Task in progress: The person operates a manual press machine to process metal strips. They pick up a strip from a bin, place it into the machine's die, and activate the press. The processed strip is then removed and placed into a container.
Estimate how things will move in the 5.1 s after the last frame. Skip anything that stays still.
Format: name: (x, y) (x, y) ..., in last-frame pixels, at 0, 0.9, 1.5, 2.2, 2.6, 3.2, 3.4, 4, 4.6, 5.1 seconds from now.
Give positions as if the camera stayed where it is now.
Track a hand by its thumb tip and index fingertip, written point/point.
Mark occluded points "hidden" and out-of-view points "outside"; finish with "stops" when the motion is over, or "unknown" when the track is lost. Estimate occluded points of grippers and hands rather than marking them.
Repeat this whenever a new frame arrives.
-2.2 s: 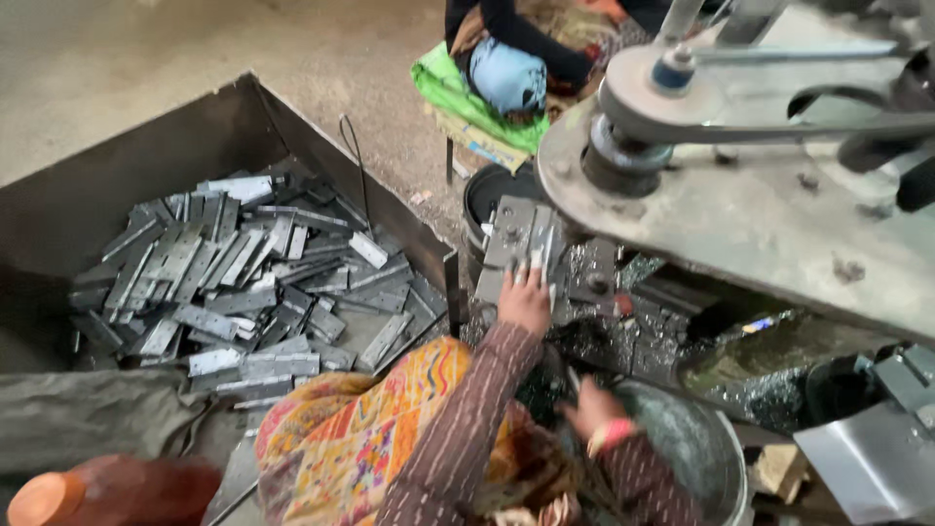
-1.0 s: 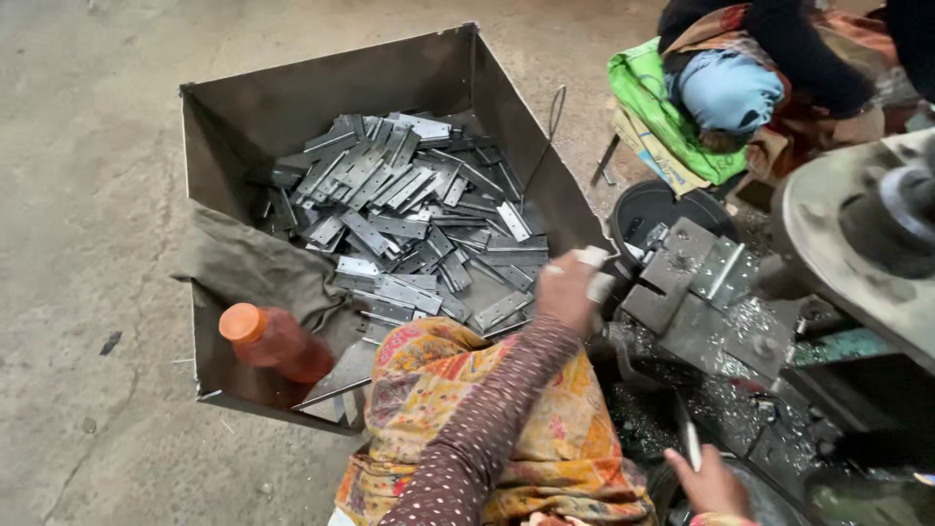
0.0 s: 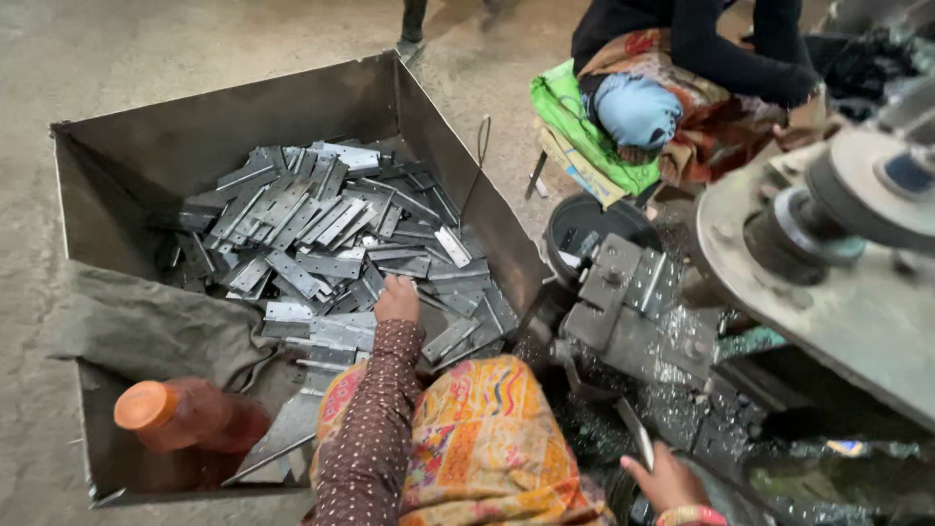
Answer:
perforated metal hinge strip: hidden hidden (369, 332) (374, 312) (638, 309) (632, 329) (631, 326) (651, 343) (642, 319) (648, 303)
left hand: (407, 281)/(403, 286) (353, 343)/(371, 311) (352, 345)/(365, 324) (368, 314)/(377, 307) (610, 326)/(623, 312) (592, 360)/(604, 334) (586, 349)/(595, 331) (645, 383)/(630, 355) (623, 361)/(627, 340) (640, 352)/(632, 327)
right hand: (624, 456)/(653, 457) (631, 466)/(663, 468) (626, 455)/(655, 458) (621, 454)/(647, 454) (622, 455)/(651, 459) (622, 457)/(649, 460) (622, 455)/(650, 458) (621, 452)/(649, 449) (611, 458)/(638, 453) (605, 458)/(635, 457)

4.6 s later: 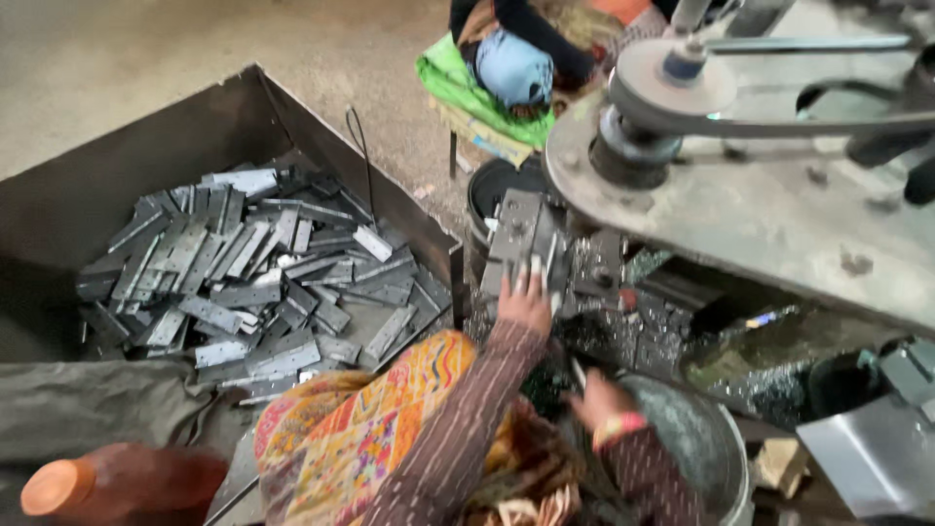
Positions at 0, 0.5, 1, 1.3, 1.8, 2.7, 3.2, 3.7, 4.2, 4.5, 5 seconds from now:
perforated metal hinge strip: (549, 263) (550, 247) (551, 234) (552, 232) (550, 229) (558, 240) (579, 303) (542, 256) (551, 265) (556, 261) (552, 247)
left hand: (543, 306)/(544, 287) (556, 294)/(545, 274) (547, 289)/(549, 276) (549, 281)/(544, 263) (547, 266)/(543, 255) (548, 297)/(554, 272) (555, 319)/(559, 303) (543, 293)/(530, 272) (550, 306)/(545, 293) (548, 304)/(542, 299) (550, 298)/(544, 278)
right hand: (568, 399)/(591, 386) (564, 400)/(591, 391) (567, 399)/(592, 386) (567, 411)/(588, 409) (566, 407)/(585, 409) (583, 370)/(606, 357) (602, 355)/(626, 340) (600, 361)/(623, 349) (587, 366)/(608, 351) (565, 416)/(591, 387) (558, 414)/(576, 415)

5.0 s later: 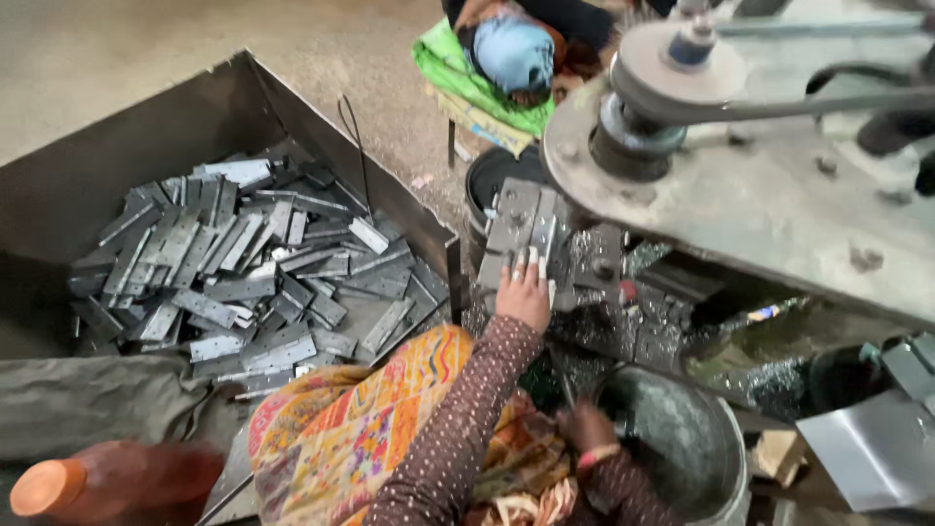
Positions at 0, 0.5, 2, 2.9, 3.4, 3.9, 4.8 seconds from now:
bent metal press lever: (561, 371) (561, 369) (560, 350) stops
perforated metal hinge strip: (546, 245) (545, 231) (558, 218) stops
perforated metal hinge strip: hidden hidden (400, 319) (403, 319) (405, 317) (401, 297) (526, 264)
left hand: (545, 296)/(539, 276) (546, 292)/(542, 274) (382, 323)/(378, 306) (381, 331)/(386, 312) (382, 319)/(383, 308) (393, 320)/(386, 303) (508, 306)/(512, 290)
right hand: (555, 412)/(573, 413) (555, 411)/(574, 411) (574, 398)/(601, 393) (574, 397)/(602, 393) (576, 396)/(603, 390) (568, 395)/(595, 390) (569, 395)/(594, 387)

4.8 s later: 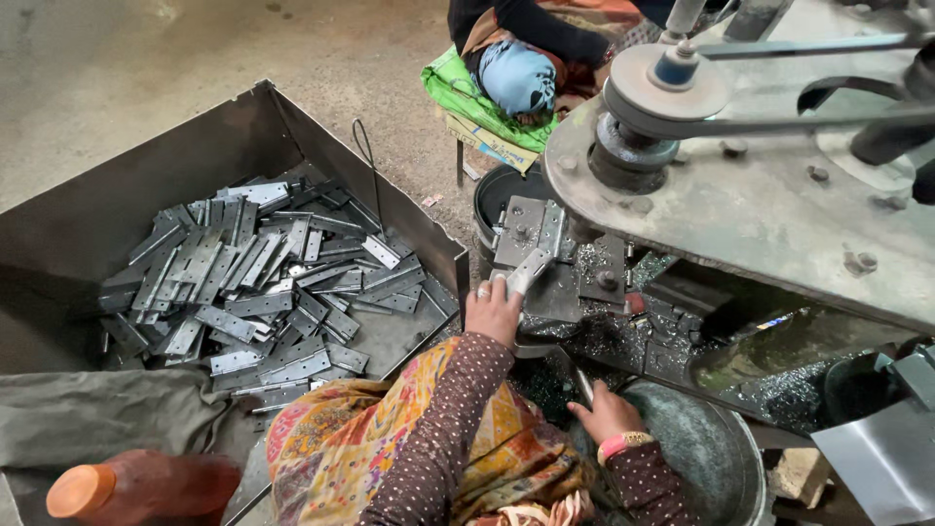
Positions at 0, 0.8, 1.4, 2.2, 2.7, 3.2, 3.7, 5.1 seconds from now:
bent metal press lever: (565, 358) (565, 345) (565, 345) (582, 364) (581, 363) (571, 383) (576, 367) (560, 375)
perforated metal hinge strip: (526, 273) (601, 375) (597, 376) (551, 304) (552, 288) (552, 265) (552, 266) (549, 241)
left hand: (509, 313)/(512, 298) (591, 411)/(577, 370) (576, 408)/(575, 377) (543, 335)/(541, 325) (559, 325)/(545, 305) (549, 305)/(544, 275) (547, 307)/(542, 287) (542, 276)/(540, 267)
right hand: (571, 403)/(596, 395) (616, 372)/(611, 350) (610, 374)/(606, 353) (595, 364)/(592, 351) (579, 378)/(594, 362) (567, 422)/(585, 407) (570, 404)/(596, 390) (559, 422)/(584, 420)

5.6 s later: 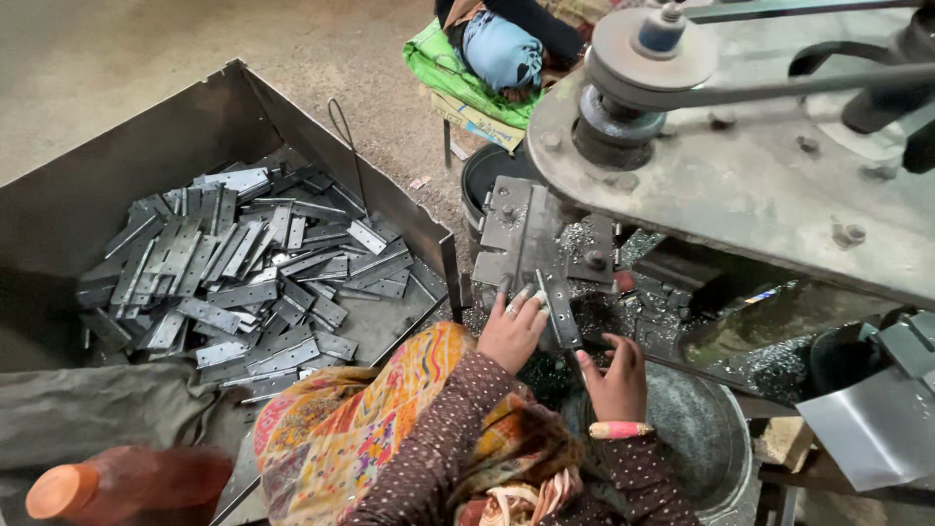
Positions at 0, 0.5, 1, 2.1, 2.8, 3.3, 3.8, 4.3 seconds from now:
bent metal press lever: (570, 357) (560, 347) (557, 367) (548, 370) (558, 370) (565, 346) stops
perforated metal hinge strip: (557, 308) (518, 253) (534, 254) (527, 227) (536, 221) stops
perforated metal hinge strip: hidden hidden hidden hidden hidden hidden (380, 287) (420, 266)
left hand: (538, 326)/(541, 310) (531, 281)/(520, 270) (536, 287)/(525, 281) (533, 278)/(529, 261) (523, 279)/(520, 259) (369, 298)/(355, 274) (384, 314)/(379, 308) (411, 300)/(403, 296)
right hand: (581, 354)/(607, 337) (577, 358)/(599, 345) (553, 395)/(582, 371) (549, 406)/(566, 404) (564, 410)/(581, 402) (576, 392)/(605, 380) (571, 391)/(595, 366) (566, 391)/(593, 378)

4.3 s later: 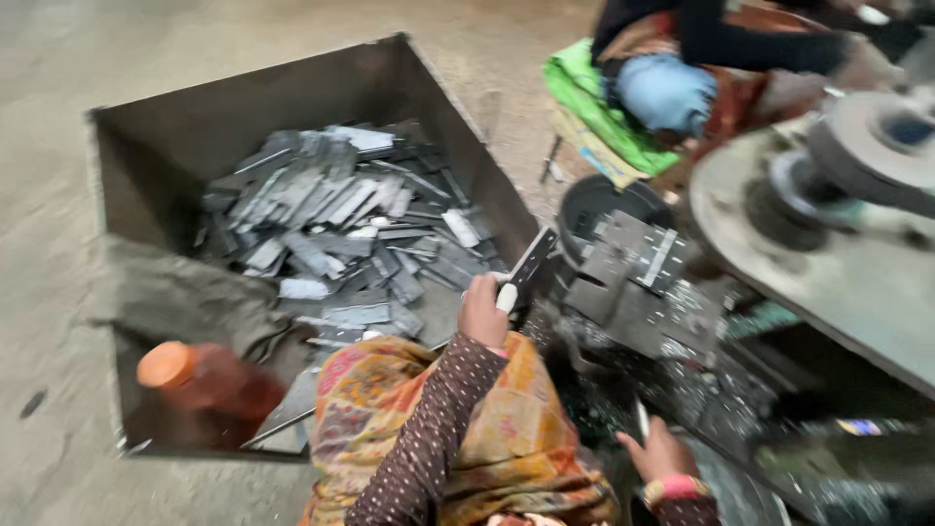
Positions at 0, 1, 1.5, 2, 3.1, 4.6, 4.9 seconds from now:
bent metal press lever: (633, 394) (626, 415) (611, 416) (621, 411) (622, 399) (641, 394) (633, 394)
perforated metal hinge strip: (529, 264) (634, 327) (640, 308) (649, 288) (649, 258) (636, 298) (599, 294)
left hand: (509, 294)/(502, 287) (628, 386)/(615, 350) (629, 343)/(629, 325) (646, 321)/(643, 296) (634, 303)/(635, 287) (626, 335)/(618, 315) (607, 318)/(629, 297)
right hand: (620, 435)/(651, 434) (610, 442)/(642, 440) (604, 455)/(626, 457) (609, 450)/(633, 449) (609, 451)/(638, 446) (661, 396)/(701, 391) (652, 394)/(676, 395)

